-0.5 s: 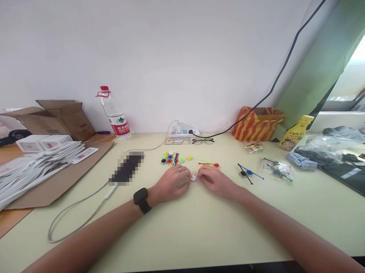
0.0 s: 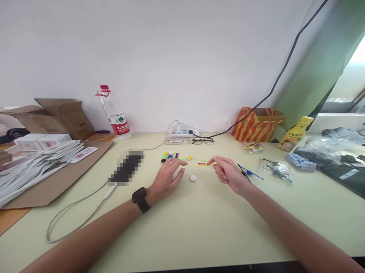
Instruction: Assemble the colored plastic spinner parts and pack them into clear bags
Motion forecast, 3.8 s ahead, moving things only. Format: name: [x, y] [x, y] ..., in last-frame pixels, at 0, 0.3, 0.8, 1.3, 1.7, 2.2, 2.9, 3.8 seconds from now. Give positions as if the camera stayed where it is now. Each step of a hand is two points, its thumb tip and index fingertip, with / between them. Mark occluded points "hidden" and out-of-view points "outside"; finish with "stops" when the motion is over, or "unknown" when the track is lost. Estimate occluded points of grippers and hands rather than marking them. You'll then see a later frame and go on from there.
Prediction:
red spinner stick: [205, 164] [205, 164] [205, 164] [205, 164] [205, 164] hidden hidden [203, 180]
right hand: [213, 158]/[209, 166] [210, 161]/[209, 168] [218, 163]/[218, 165] [215, 168]/[213, 170] [212, 169]/[209, 170] [212, 168]/[208, 165] [218, 164]/[215, 165] [201, 184]/[194, 175]

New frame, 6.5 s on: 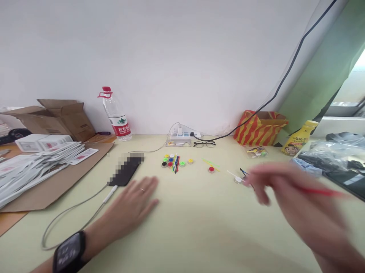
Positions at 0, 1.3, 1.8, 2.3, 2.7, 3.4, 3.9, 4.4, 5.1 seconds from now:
red spinner disc: [212, 169] [197, 180] [196, 184] [193, 187] [199, 183] stops
red spinner stick: [319, 192] [208, 186] [208, 192] [207, 184] [202, 176] [200, 181] [199, 185] stops
right hand: [254, 200]/[242, 191] [214, 189]/[197, 182] [214, 194]/[196, 184] [212, 191]/[209, 185] [210, 179]/[206, 178] [201, 182]/[204, 178] [203, 185]/[201, 188] [212, 169]/[209, 172] [217, 173]/[210, 169]

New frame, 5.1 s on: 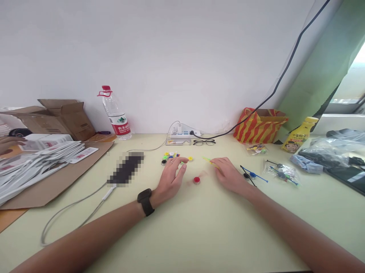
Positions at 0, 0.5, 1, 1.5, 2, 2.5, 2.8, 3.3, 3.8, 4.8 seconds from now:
red spinner stick: [197, 179] [197, 179] [197, 179] [197, 179] [197, 179] [197, 179] [197, 179] [197, 179] [197, 179] [205, 179]
yellow spinner stick: [210, 161] [212, 165] [215, 165] [215, 163] [217, 163] [217, 161] [216, 161] [210, 164] [192, 178] [188, 174]
yellow spinner disc: [190, 159] [190, 159] [190, 159] [190, 159] [191, 159] [191, 166] [198, 217] [196, 213] [191, 180] [187, 174]
left hand: [185, 165]/[189, 164] [184, 164]/[188, 163] [185, 164]/[189, 163] [184, 160]/[189, 155] [194, 161]/[193, 161] [190, 169]/[197, 167] [197, 219]/[206, 220] [199, 220]/[198, 214] [198, 189]/[197, 178] [193, 177]/[190, 175]
right hand: [217, 169]/[210, 164] [216, 170]/[213, 171] [218, 168]/[217, 170] [216, 166]/[212, 163] [216, 165]/[213, 162] [220, 161]/[215, 160] [218, 160]/[216, 159] [216, 164]/[215, 169] [205, 178]/[203, 177] [208, 182]/[204, 186]

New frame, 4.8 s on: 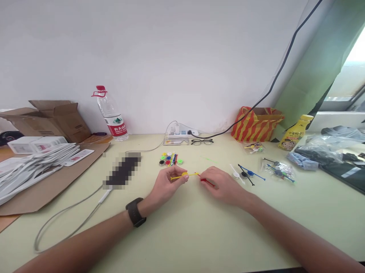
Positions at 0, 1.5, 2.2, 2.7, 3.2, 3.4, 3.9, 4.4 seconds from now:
red spinner stick: [203, 180] [225, 172] stops
yellow spinner stick: [185, 175] [193, 181] [191, 174] [190, 173] stops
yellow spinner disc: [185, 175] [193, 177] [191, 173] [189, 173] stops
left hand: [191, 178]/[187, 176] [193, 177]/[194, 174] [190, 173]/[191, 172] [189, 173]/[190, 173] [189, 173]/[190, 173] [189, 172]/[190, 173] stops
right hand: [206, 182]/[202, 186] [207, 178]/[203, 162] [206, 171]/[206, 174] [203, 179]/[204, 182] [204, 178]/[206, 182] [203, 179]/[206, 183] [205, 181]/[204, 184] [204, 186]/[202, 188]

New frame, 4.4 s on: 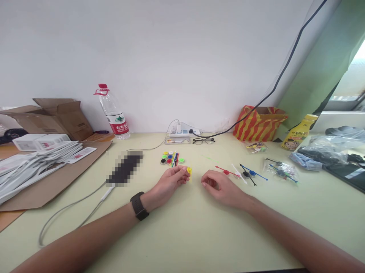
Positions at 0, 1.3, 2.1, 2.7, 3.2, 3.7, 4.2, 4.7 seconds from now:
yellow spinner stick: [189, 171] [190, 173] [192, 176] [195, 182] [208, 176] [231, 169] stops
yellow spinner disc: [189, 171] [190, 173] [191, 173] [196, 180] [208, 176] [231, 169] stops
left hand: [189, 169]/[189, 173] [190, 170]/[190, 175] [190, 170]/[190, 176] [196, 176]/[197, 179] [185, 179]/[192, 175] [179, 164]/[186, 160] [187, 171]/[194, 171] [192, 176]/[202, 176]
right hand: [206, 185]/[203, 187] [207, 192]/[203, 194] [207, 192]/[202, 194] [202, 188]/[199, 184] [212, 177]/[212, 179] [231, 168]/[230, 169] [206, 172]/[202, 164] [211, 164]/[207, 168]

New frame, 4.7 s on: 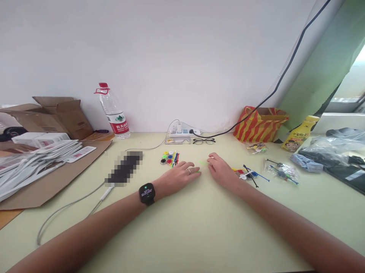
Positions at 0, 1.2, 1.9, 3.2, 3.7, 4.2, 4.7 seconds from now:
green spinner stick: [207, 161] [200, 172] [199, 178] [199, 181] stops
left hand: [192, 176]/[203, 177] [193, 176]/[196, 179] [199, 181]/[195, 179] [199, 185]/[196, 185] [197, 185]/[197, 176] [190, 173]/[195, 170] [193, 176]/[197, 173]
right hand: [212, 164]/[208, 169] [203, 170]/[200, 174] [202, 177]/[200, 179] [203, 180]/[206, 188] [204, 169]/[203, 164] [209, 160]/[211, 167] [205, 174]/[205, 176]

